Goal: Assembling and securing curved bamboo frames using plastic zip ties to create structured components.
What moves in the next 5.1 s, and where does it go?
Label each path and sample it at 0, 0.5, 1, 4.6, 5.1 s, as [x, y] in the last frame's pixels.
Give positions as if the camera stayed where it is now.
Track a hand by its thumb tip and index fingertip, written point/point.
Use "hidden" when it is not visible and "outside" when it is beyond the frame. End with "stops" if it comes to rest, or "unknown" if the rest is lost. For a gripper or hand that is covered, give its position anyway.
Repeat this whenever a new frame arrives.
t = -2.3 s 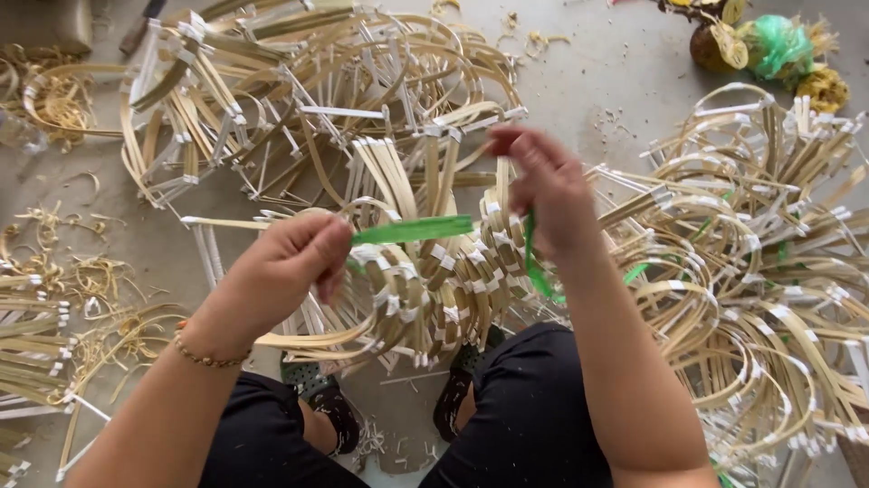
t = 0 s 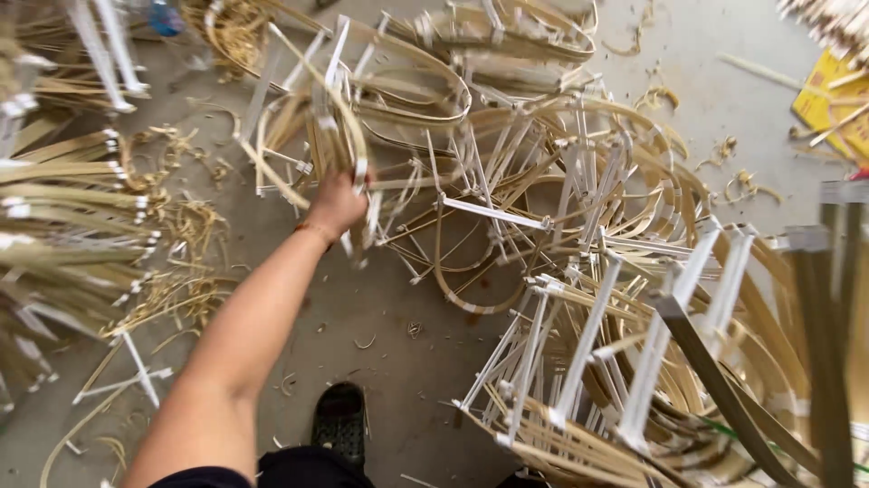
large bundle of curved bamboo frames: hidden [620, 325] [595, 316] hidden hidden
green plastic tie strip: hidden [698, 430] [677, 415] hidden hidden
small bunch of curved bamboo frames: [312, 122] [308, 274] [207, 264] [95, 355] [245, 319]
left hand: [358, 190]/[369, 177] [304, 369]/[307, 350] [327, 266]/[335, 266] [162, 400]/[173, 385] [211, 384]/[209, 391]

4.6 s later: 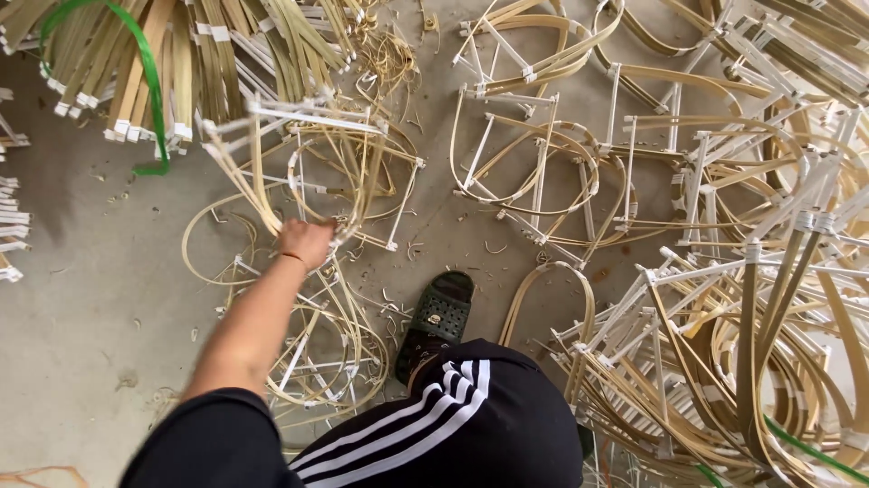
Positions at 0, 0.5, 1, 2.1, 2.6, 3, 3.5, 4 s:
large bundle of curved bamboo frames: hidden hidden [764, 391] outside outside outside outside [812, 463]
green plastic tie strip: hidden hidden outside outside [778, 426] outside outside outside
small bunch of curved bamboo frames: [299, 169] [428, 211] [436, 203] outside [681, 334] [834, 487] hidden hidden
left hand: [318, 236]/[329, 229] [367, 247]/[362, 252] [383, 263]/[387, 257] outside [668, 412]/[662, 360] outside outside outside

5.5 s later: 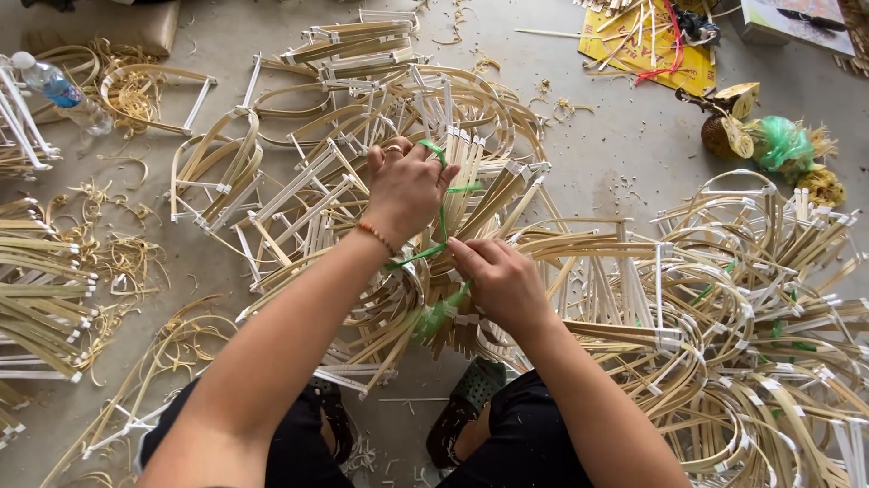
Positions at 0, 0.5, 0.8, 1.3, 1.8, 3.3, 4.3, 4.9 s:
large bundle of curved bamboo frames: [434, 278] [439, 273] [475, 273] [461, 268] [459, 264] [476, 276] [475, 245] [268, 144]
green plastic tie strip: [434, 251] [433, 271] [485, 255] [462, 228] [552, 259] [514, 299] [507, 220] [338, 418]
left hand: [458, 165]/[442, 172] [428, 150]/[415, 167] [482, 251]/[490, 260] [469, 230]/[472, 240] [534, 241]/[558, 233] [465, 245]/[466, 250] [325, 275]/[323, 262] [120, 337]/[203, 265]
right hand: [455, 260]/[454, 237] [439, 342]/[444, 319] [511, 238]/[497, 242] [467, 264]/[460, 260] [476, 273]/[470, 285] [478, 307]/[483, 309] [491, 229]/[513, 214] [344, 174]/[323, 155]

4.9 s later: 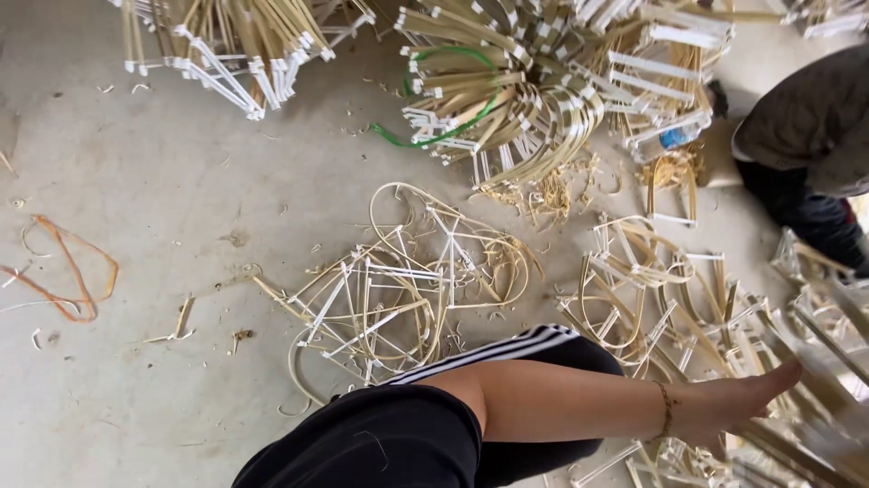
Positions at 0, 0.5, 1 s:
large bundle of curved bamboo frames: [821, 407] [460, 161] [125, 224]
green plastic tie strip: outside [576, 183] [131, 190]
left hand: [797, 365]/[776, 380] [351, 238]/[382, 237] [362, 310]/[354, 316]
right hand: [806, 476]/[806, 450] [508, 288]/[527, 221] [688, 372]/[701, 343]

